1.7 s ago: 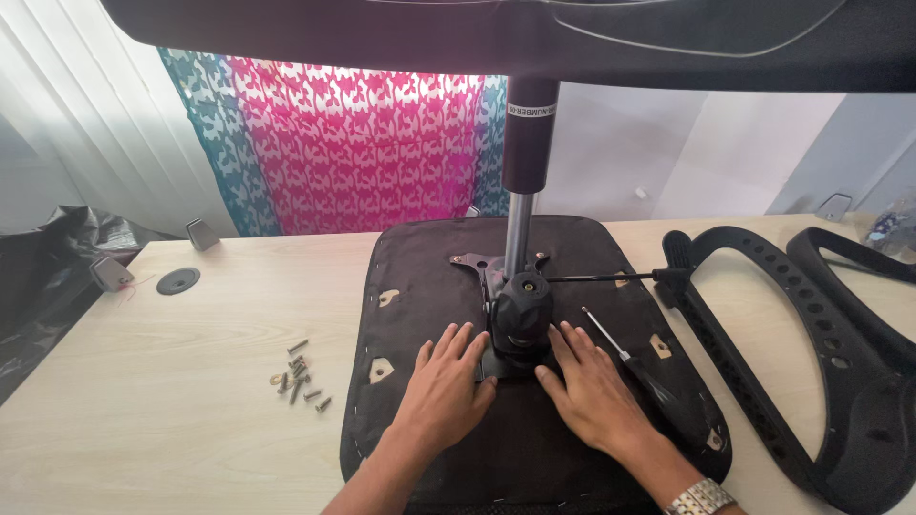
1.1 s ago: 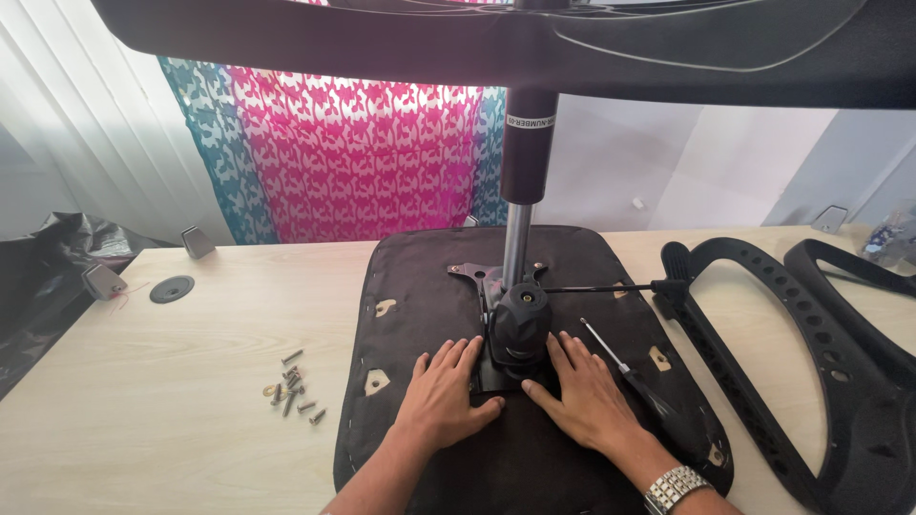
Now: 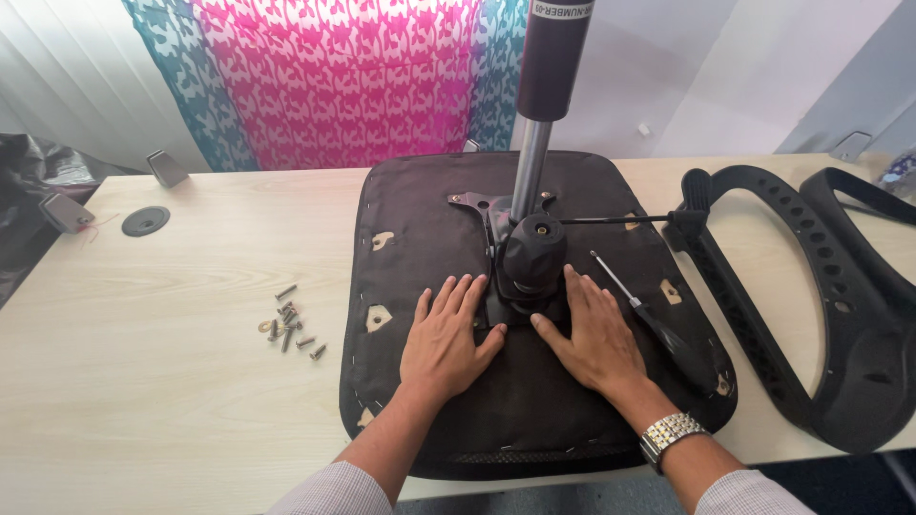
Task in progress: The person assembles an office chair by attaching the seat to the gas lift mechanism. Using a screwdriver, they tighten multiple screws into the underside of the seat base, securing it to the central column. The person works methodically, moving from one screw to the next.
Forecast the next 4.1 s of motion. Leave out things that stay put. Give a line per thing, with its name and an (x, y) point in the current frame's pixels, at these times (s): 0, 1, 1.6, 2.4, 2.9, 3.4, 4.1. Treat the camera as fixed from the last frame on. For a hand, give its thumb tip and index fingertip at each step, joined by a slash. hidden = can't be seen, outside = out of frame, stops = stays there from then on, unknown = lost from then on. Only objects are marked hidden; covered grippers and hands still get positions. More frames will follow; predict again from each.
black-handled screwdriver: (644, 312) (644, 312) (655, 314) (609, 308) (594, 310) (614, 314) (611, 314)
pile of long metal bolts: (291, 323) (291, 323) (291, 323) (284, 308) (261, 322) (238, 337) (219, 328)
left hand: (503, 329)/(474, 275) (490, 334)/(466, 298) (489, 321)/(473, 293) (332, 338)/(292, 300) (308, 326)/(292, 292) (289, 325)/(272, 290) (263, 322)/(260, 293)
right hand: (535, 320)/(572, 267) (555, 328)/(584, 279) (653, 341)/(683, 330) (606, 329)/(629, 331) (584, 330)/(611, 324) (600, 331)/(628, 328) (598, 336)/(627, 332)

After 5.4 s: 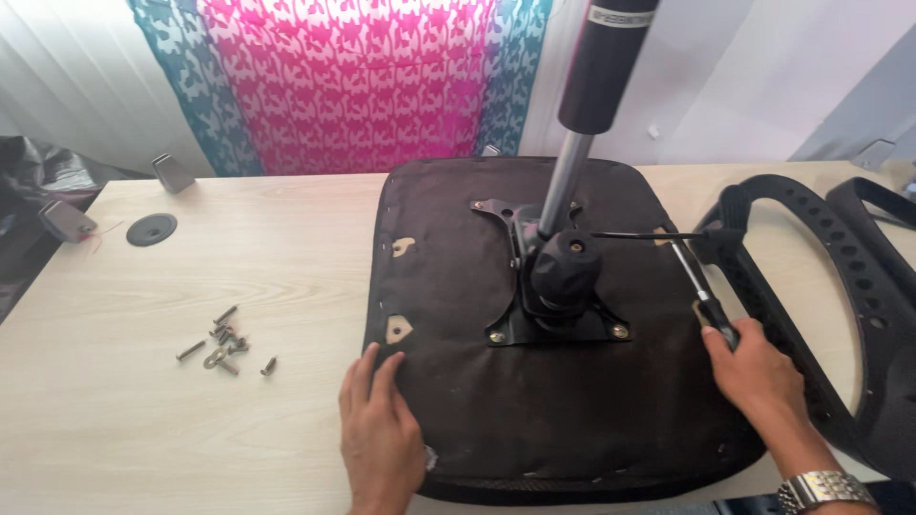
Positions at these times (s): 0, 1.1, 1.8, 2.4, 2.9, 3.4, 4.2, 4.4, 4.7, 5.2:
black chair seat with gas lift column: (555, 300) (542, 319) (546, 331) (523, 326) (512, 314) (511, 317) (520, 321) (511, 306) (534, 327) (526, 313)
black-handled screwdriver: (710, 306) (715, 396) (763, 408) (686, 487) (580, 500) (791, 419) (770, 393) (776, 407) (782, 399) (811, 392)
left hand: (394, 388)/(394, 357) (339, 317)/(346, 296) (479, 453)/(386, 411) (375, 385)/(327, 324) (406, 419)/(375, 362) (412, 455)/(375, 402) (390, 437)/(364, 389) (484, 467)/(450, 421) outside/(667, 472) outside/(746, 512)
right hand: (710, 331)/(734, 331) (702, 428)/(751, 432) (714, 408)/(723, 424) (621, 463)/(618, 482) (532, 449)/(524, 468) (726, 433)/(748, 427) (724, 412)/(727, 415) (739, 407)/(733, 416) (740, 397)/(750, 411) (766, 390)/(777, 407)

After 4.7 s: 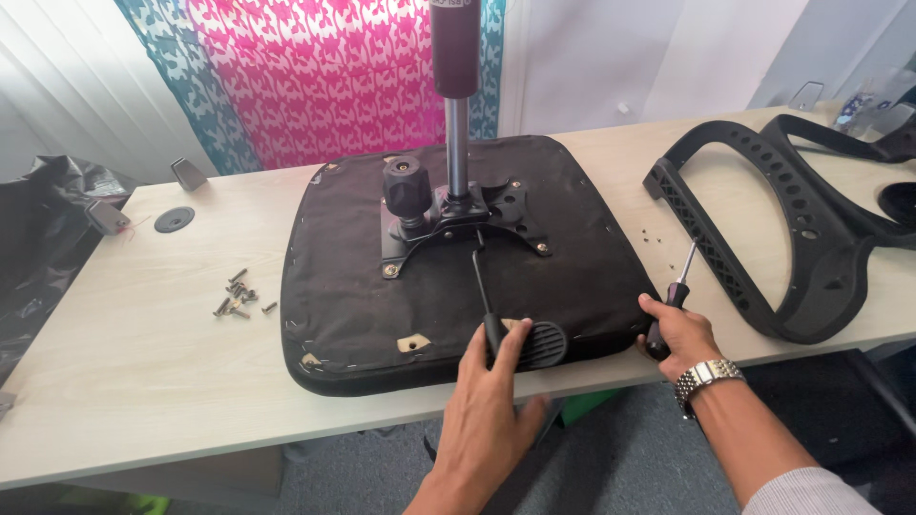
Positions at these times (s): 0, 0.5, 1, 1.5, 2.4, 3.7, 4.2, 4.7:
black chair seat with gas lift column: (458, 249) (474, 245) (492, 243) (503, 245) (494, 235) (493, 232) stops
black-handled screwdriver: (676, 293) (694, 282) (609, 290) (586, 318) (582, 319) (576, 312) (585, 309) (600, 290)
group of tiny screws: (654, 240) (654, 240) (654, 240) (654, 240) (654, 240) (664, 242) (680, 229) (676, 242)
left hand: (543, 398)/(522, 318) (657, 363)/(631, 376) (569, 309)/(593, 326) (585, 302)/(581, 327) (580, 306)/(583, 329) (579, 302)/(577, 338) (585, 297)/(590, 347) (584, 301)/(615, 320)
right hand: (641, 296)/(653, 308) (656, 285)/(670, 300) (612, 319)/(627, 288) (698, 340)/(675, 335) (629, 330)/(603, 293) (630, 260)/(627, 231) (657, 236)/(651, 223) (626, 319)/(623, 289)

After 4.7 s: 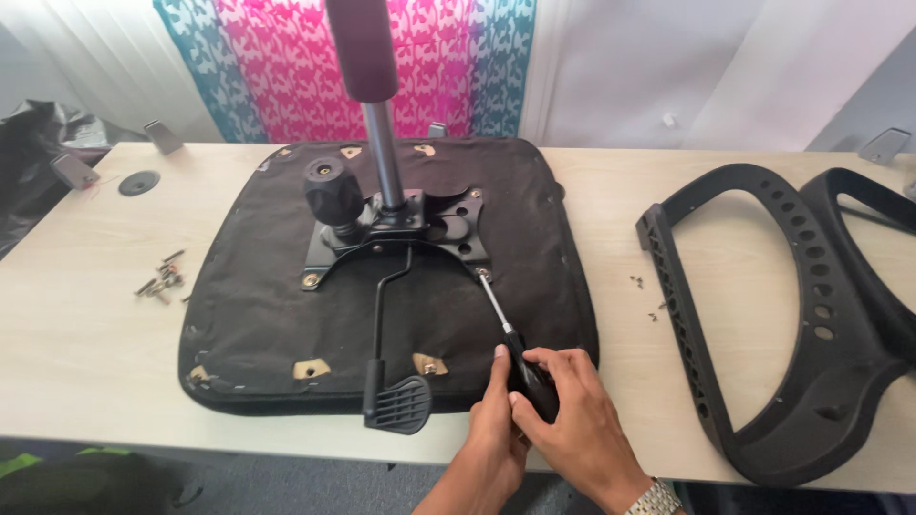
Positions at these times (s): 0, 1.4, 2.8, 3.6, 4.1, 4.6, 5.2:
black chair seat with gas lift column: (391, 260) (297, 290) (236, 293) stops
black-handled screwdriver: (515, 348) (408, 325) (384, 312) (374, 304) (362, 315) (338, 323) (360, 315)
left hand: (499, 356)/(535, 381) (388, 363)/(402, 321) (403, 372)/(410, 347) (411, 371)/(415, 353) (419, 378)/(424, 361) (415, 380)/(414, 365) (405, 374)/(416, 363)
right hand: (524, 393)/(537, 353) (408, 297)/(442, 242) (392, 285)/(395, 234) (390, 253)/(381, 221) (372, 263)/(372, 233) (340, 266)/(342, 239) (367, 261)/(376, 237)

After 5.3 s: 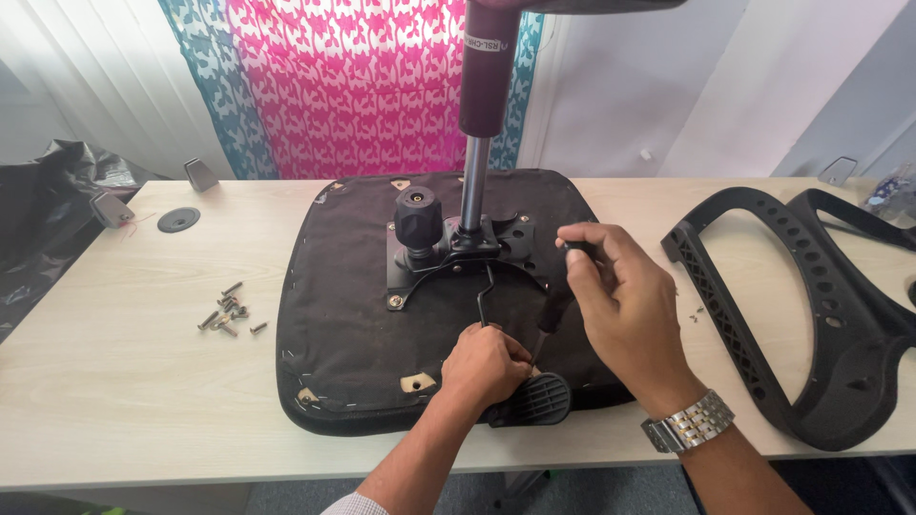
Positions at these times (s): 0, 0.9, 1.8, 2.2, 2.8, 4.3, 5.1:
right hand: (570, 259)/(564, 238) (552, 264)/(547, 242) (568, 260)/(550, 237) (556, 266)/(548, 241) (555, 268)/(545, 246) (561, 268)/(564, 241) (568, 257)/(562, 242)

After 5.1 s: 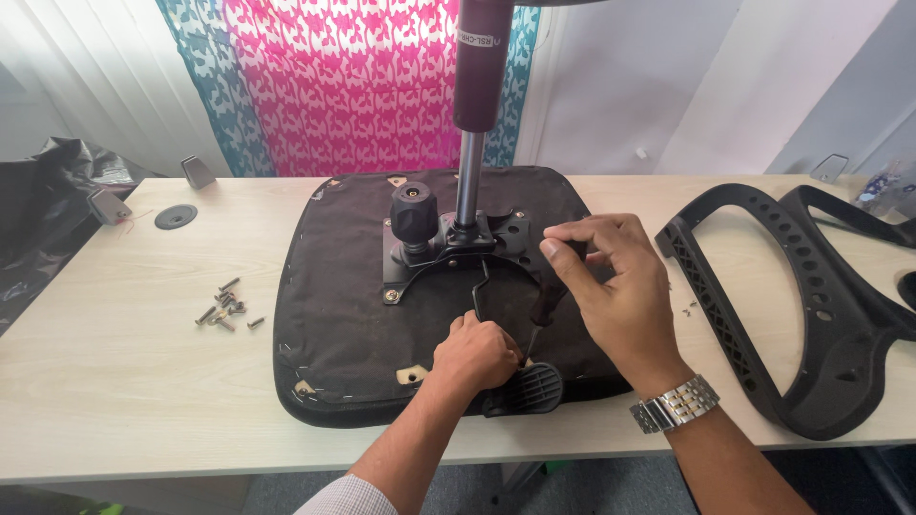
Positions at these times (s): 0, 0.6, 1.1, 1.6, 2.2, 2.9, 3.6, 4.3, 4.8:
left hand: (513, 358)/(521, 356) (514, 354)/(516, 355) (512, 353)/(515, 353) (508, 356)/(512, 356) (511, 372)/(513, 346) (504, 359)/(515, 338) (504, 358)/(515, 342) (509, 358)/(516, 353) (539, 299)/(541, 308)
right hand: (557, 245)/(551, 231) (543, 254)/(538, 230) (564, 242)/(566, 219) (575, 242)/(575, 224) (582, 250)/(570, 228) (556, 264)/(562, 235) (552, 262)/(556, 241) (571, 253)/(560, 227) (572, 251)/(567, 221)

